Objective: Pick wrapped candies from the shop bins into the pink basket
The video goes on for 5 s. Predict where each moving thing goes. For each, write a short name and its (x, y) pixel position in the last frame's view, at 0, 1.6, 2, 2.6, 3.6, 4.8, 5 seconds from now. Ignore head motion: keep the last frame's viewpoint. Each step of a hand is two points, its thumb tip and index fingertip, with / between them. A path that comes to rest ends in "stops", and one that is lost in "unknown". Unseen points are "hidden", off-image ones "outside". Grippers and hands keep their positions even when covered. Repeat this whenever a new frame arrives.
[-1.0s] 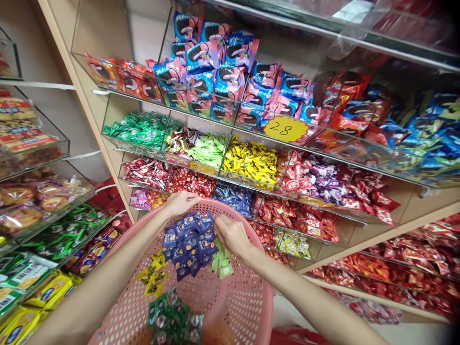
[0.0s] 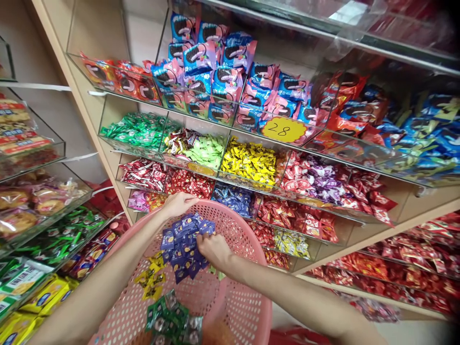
pink perforated plastic basket: (187, 284) (182, 286) (184, 281) (177, 274) (180, 282) (189, 291) (189, 290)
blue wrapped candy: hidden hidden hidden hidden (248, 214) (210, 229) (210, 229)
left hand: (199, 199)/(198, 201) (198, 201)/(196, 201) (199, 201)/(197, 202) (188, 201)/(186, 202) (190, 200)/(188, 201) (199, 201)/(198, 203) (200, 201)/(198, 202)
right hand: (205, 242)/(202, 243) (219, 301)/(219, 290) (228, 246)/(224, 243) (243, 201)/(242, 189) (244, 220)/(246, 201) (205, 234)/(214, 226) (205, 230)/(215, 225)

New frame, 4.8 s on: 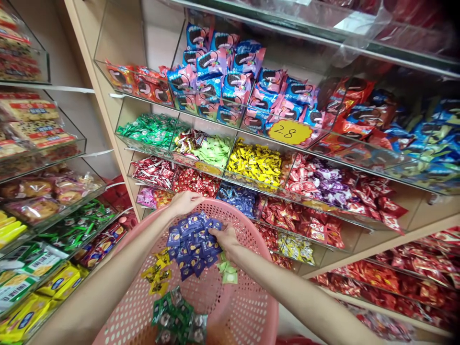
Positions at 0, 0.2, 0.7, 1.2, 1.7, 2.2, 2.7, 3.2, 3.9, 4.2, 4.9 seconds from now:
pink perforated plastic basket: (193, 283) (193, 282) (192, 281) (192, 282) (191, 281) (190, 280) (190, 280) (189, 277) (173, 262) (164, 261) (171, 260)
left hand: (205, 198)/(203, 200) (206, 198)/(204, 200) (206, 199)/(204, 200) (206, 199)/(204, 199) (204, 198)/(202, 199) (203, 197)/(202, 197) (202, 197)/(201, 199) (202, 197)/(200, 198) (185, 197)/(182, 196) (173, 196)/(170, 194) (179, 194)/(177, 194)
right hand: (210, 230)/(218, 223) (210, 227)/(219, 222) (219, 228)/(221, 224) (217, 227)/(218, 225) (218, 223)/(217, 221) (222, 229)/(219, 227) (218, 231)/(219, 227) (224, 225)/(223, 221) (249, 197)/(246, 196) (247, 193)/(247, 193) (246, 189)/(247, 190)

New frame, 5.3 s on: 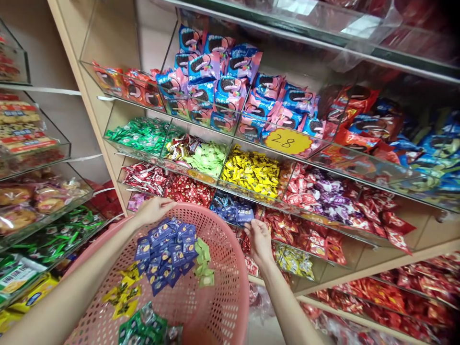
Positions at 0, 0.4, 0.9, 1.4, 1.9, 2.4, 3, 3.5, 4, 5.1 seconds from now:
pink perforated plastic basket: (161, 283) (167, 301) (166, 303) (168, 305) (169, 306) (168, 308) (165, 312) (165, 313) hidden (161, 288)
blue wrapped candy: (245, 216) (206, 226) (186, 235) (207, 227) (206, 240) (198, 246) (178, 233) (146, 247) (147, 251) hidden
left hand: (176, 204)/(175, 203) (185, 205)/(184, 206) (184, 207)/(182, 207) (186, 207)/(184, 208) (187, 207)/(185, 209) (186, 207)/(184, 208) (181, 211)/(179, 217) (175, 212)/(180, 214) unknown
right hand: (253, 219)/(253, 221) (220, 228)/(221, 227) (197, 257)/(187, 256) (211, 223)/(208, 222) (202, 224)/(199, 230) (191, 234)/(189, 235) (174, 231)/(170, 225) (143, 239)/(139, 238) (146, 235)/(146, 235) (175, 235)/(172, 234)

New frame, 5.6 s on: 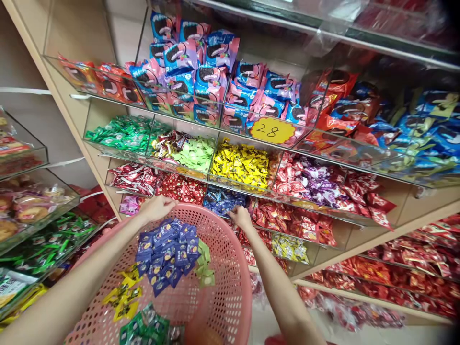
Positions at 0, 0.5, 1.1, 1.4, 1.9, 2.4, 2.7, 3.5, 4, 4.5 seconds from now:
pink perforated plastic basket: (162, 284) (157, 286) (157, 290) (157, 290) (158, 290) (158, 295) stops
blue wrapped candy: hidden hidden hidden hidden (224, 208) (179, 237) (170, 241) hidden hidden hidden
left hand: (177, 201)/(173, 207) (167, 204)/(166, 206) (167, 204)/(164, 206) (168, 204)/(165, 207) (169, 204)/(167, 206) (169, 203)/(166, 210) stops
right hand: (227, 210)/(231, 213) (223, 213)/(231, 217) (222, 216)/(229, 218) (228, 210)/(229, 214) (231, 202)/(227, 209) (181, 239)/(181, 241) (173, 243)/(171, 246) (202, 264)/(193, 245) (201, 264)/(193, 249) (175, 264)/(171, 248)

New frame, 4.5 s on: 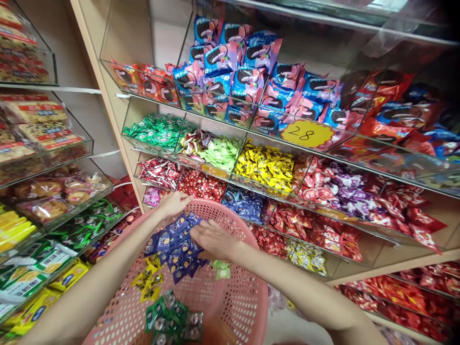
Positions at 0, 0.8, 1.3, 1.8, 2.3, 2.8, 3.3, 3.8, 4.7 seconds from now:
right hand: (199, 255)/(196, 241) (186, 253)/(184, 234) (212, 247)/(209, 247) (207, 245)/(208, 246) (206, 246)/(207, 247) (199, 227)/(201, 230) (190, 215)/(194, 219) (212, 238)/(215, 238) (218, 262)/(215, 251)

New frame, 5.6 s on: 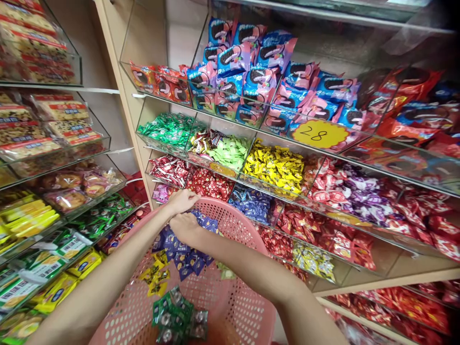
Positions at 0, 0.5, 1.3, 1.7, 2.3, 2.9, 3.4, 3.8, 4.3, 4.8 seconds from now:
pink perforated plastic basket: (190, 282) (189, 278) (188, 274) (188, 276) (188, 275) (185, 263) (182, 258) (179, 259) (180, 262) (182, 261)
left hand: (202, 196)/(197, 202) (203, 194)/(198, 201) (204, 194)/(199, 197) (204, 194)/(199, 198) (204, 194)/(200, 199) (200, 194)/(197, 196) (194, 193)/(190, 193) (190, 193)/(186, 194) (191, 193)/(187, 194) (196, 192)/(192, 195)
right hand: (176, 227)/(173, 226) (224, 241)/(218, 243) (232, 253)/(229, 254) (222, 260)/(218, 244) (221, 262)/(221, 248) (269, 217)/(263, 216) (265, 198)/(264, 200) (262, 197)/(263, 199) (260, 194)/(262, 198) (263, 211)/(262, 214)

